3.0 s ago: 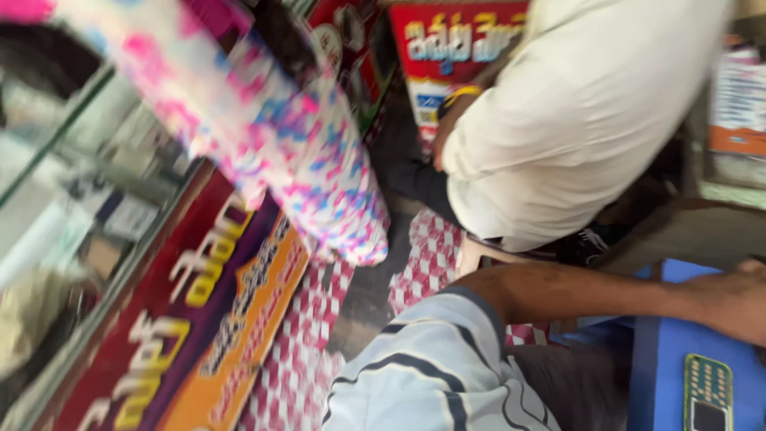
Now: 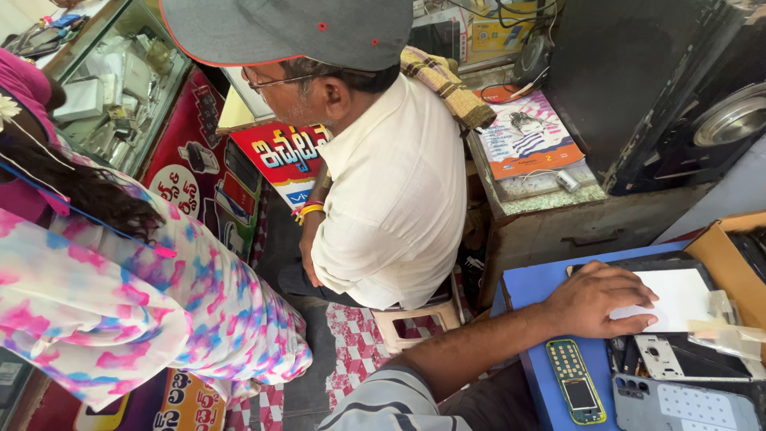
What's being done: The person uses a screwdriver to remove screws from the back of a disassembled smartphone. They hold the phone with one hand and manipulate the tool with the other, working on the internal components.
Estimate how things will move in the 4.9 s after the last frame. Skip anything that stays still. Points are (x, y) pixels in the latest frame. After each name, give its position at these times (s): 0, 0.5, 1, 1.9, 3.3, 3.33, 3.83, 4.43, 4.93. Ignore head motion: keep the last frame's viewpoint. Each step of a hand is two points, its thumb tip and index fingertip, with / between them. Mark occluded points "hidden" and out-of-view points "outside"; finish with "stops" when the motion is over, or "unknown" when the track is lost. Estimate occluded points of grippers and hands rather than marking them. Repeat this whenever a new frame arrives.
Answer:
left hand: (649, 327)/(642, 312) (650, 335)/(646, 318) (609, 316)/(618, 300) (677, 384)/(720, 325) (671, 391)/(713, 357) (677, 399)/(722, 366) outside/(752, 401) outside outside

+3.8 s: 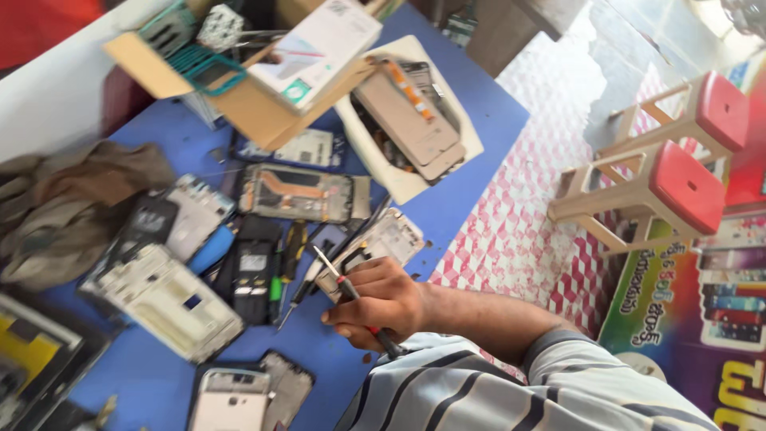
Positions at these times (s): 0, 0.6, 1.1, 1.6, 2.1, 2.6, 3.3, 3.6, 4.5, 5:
red and black screwdriver: (357, 302) (393, 257) (392, 254) (387, 262) (387, 246) (388, 276) (409, 277) (412, 281) (371, 365) (359, 369)
silver phone chassis with black rim: (171, 302) (171, 302) (171, 302) (148, 273) (288, 289) (279, 326) (317, 358) (268, 372) (253, 338) (250, 332)
left hand: (159, 352)/(82, 351) (265, 288)/(207, 269) (259, 279)/(149, 282) (245, 298)/(125, 318) (352, 342)/(266, 303) (296, 339)/(300, 296) (328, 370)/(329, 345) (278, 370)/(279, 343) (224, 371)/(283, 287) (227, 364)/(287, 291)
right hand: (340, 326)/(332, 319) (374, 284)/(382, 283) (368, 266)/(366, 262) (362, 270)/(362, 261) (357, 285)/(364, 260) (355, 305)/(358, 287) (376, 294)/(388, 275) (382, 297)/(393, 276) (345, 363)/(343, 356) (337, 363)/(330, 363)

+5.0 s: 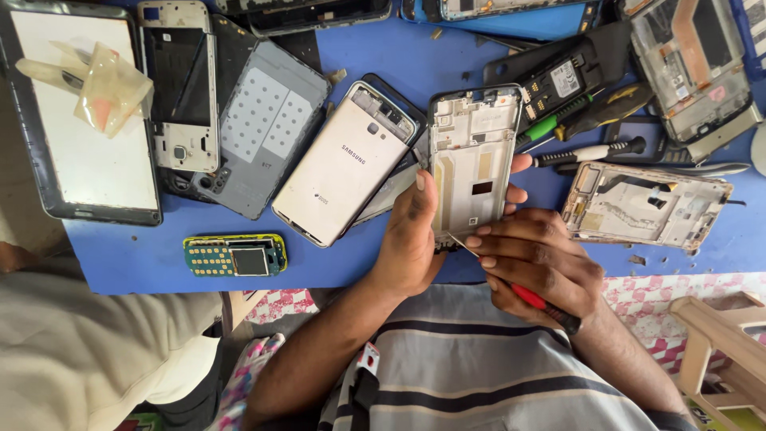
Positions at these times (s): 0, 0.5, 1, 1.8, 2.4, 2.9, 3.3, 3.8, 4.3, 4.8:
red and black screwdriver: (517, 285) (524, 283) (512, 282) (522, 277) (560, 246) (554, 244) (556, 240) (549, 244) (554, 239) (563, 242)
silver phone chassis with black rim: (472, 165) (480, 165) (472, 159) (472, 154) (495, 172) (504, 174) stops
left hand: (415, 178)/(492, 151) (426, 183)/(493, 154) (422, 175)/(491, 148) (418, 175)/(492, 150) (439, 191)/(470, 139) (441, 204)/(476, 136) (437, 206)/(481, 151) (438, 207)/(483, 155) (441, 209)/(479, 155) (436, 204)/(484, 155)
right hand: (486, 259)/(492, 257) (488, 256)/(494, 252) (482, 251)/(477, 244) (491, 261)/(489, 245) (510, 220)/(537, 210) (501, 209)/(524, 207) (499, 207)/(523, 202) (501, 201)/(520, 201) (505, 198)/(519, 201) (510, 206)/(531, 206)

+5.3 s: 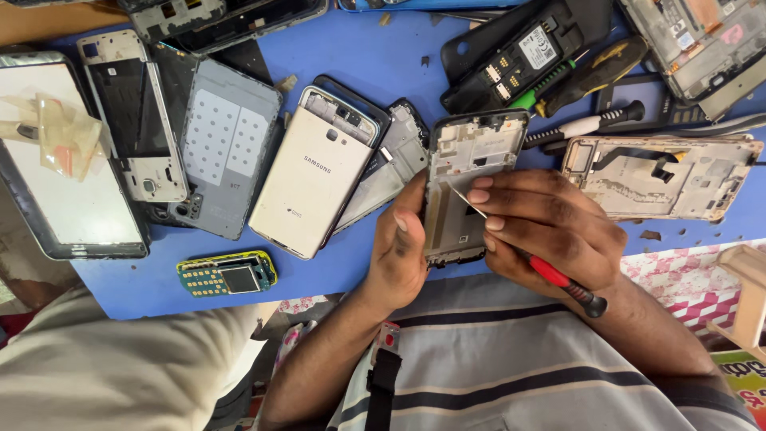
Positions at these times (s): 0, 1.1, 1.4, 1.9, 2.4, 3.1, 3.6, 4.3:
red and black screwdriver: (530, 255) (544, 278) (543, 274) (535, 275) (549, 275) (540, 272) (536, 269) (543, 272)
left hand: (399, 220)/(455, 165) (430, 215)/(455, 201) (432, 215)/(456, 199) (436, 214)/(457, 204) (433, 216)/(458, 201) (437, 220)/(456, 209) (441, 224)/(458, 220) (425, 222)/(449, 217)
right hand: (482, 224)/(505, 219) (497, 254)/(518, 237) (495, 250)/(513, 232) (490, 243)/(506, 231) (504, 242)/(516, 232) (496, 240)/(507, 228) (496, 235)/(503, 221) (498, 244)/(505, 230)

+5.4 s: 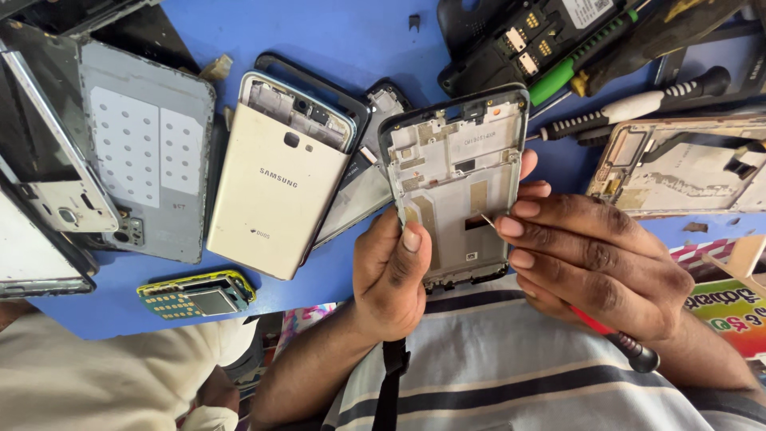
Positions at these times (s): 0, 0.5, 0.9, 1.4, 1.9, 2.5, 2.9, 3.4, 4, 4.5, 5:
red and black screwdriver: (567, 298) (563, 295) (564, 297) (559, 293) (560, 292) (563, 292) (551, 289) (567, 310) (557, 294) (563, 308) (529, 347)
silver phone chassis with black rim: (457, 188) (456, 187) (459, 187) (460, 185) (459, 185) (461, 186) (455, 175) (449, 177) (421, 200) (427, 196) (426, 215)
left hand: (411, 230)/(440, 204) (414, 235)/(444, 196) (419, 236)/(449, 205) (420, 234)/(452, 209) (420, 233)/(451, 211) (429, 235)/(457, 214) (418, 227)/(456, 184) (396, 220)/(441, 176) (368, 246)/(443, 172) (363, 236)/(428, 172) (357, 245)/(441, 190)
right hand: (510, 246)/(523, 244) (498, 253)/(512, 246) (495, 248)/(510, 241) (490, 260)/(506, 237) (491, 251)/(507, 232) (491, 253)/(508, 232) (494, 246)/(507, 231) (498, 347)/(507, 259) (499, 264)/(526, 249) (498, 298)/(520, 263) (489, 286)/(501, 293)

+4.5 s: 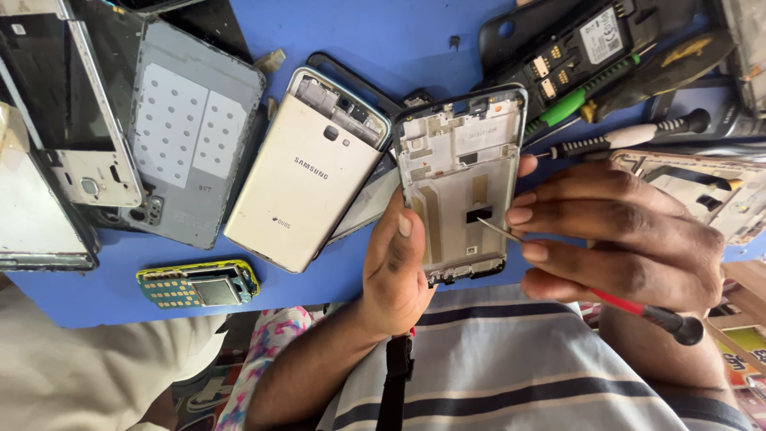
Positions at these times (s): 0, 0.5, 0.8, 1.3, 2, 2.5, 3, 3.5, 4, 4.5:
red and black screwdriver: (586, 285) (554, 322) (557, 313) (562, 315) (560, 315) (558, 311) (561, 313) (562, 308) (566, 311) (568, 311)
silver phone chassis with black rim: (460, 186) (461, 201) (469, 197) (467, 201) (470, 206) (470, 211) (474, 214) (475, 207) (463, 207) (469, 209)
left hand: (404, 217)/(456, 167) (401, 223)/(471, 182) (408, 220)/(476, 192) (405, 227)/(485, 183) (417, 229)/(493, 180) (415, 234)/(498, 168) (417, 237)/(502, 169) (421, 230)/(500, 169) (404, 229)/(498, 158) (413, 234)/(500, 155)
right hand: (524, 279)/(548, 245) (514, 270)/(530, 271) (518, 243)/(527, 260) (520, 238)/(521, 260) (508, 244)/(513, 251) (503, 245)/(510, 247) (503, 246)/(514, 247) stops

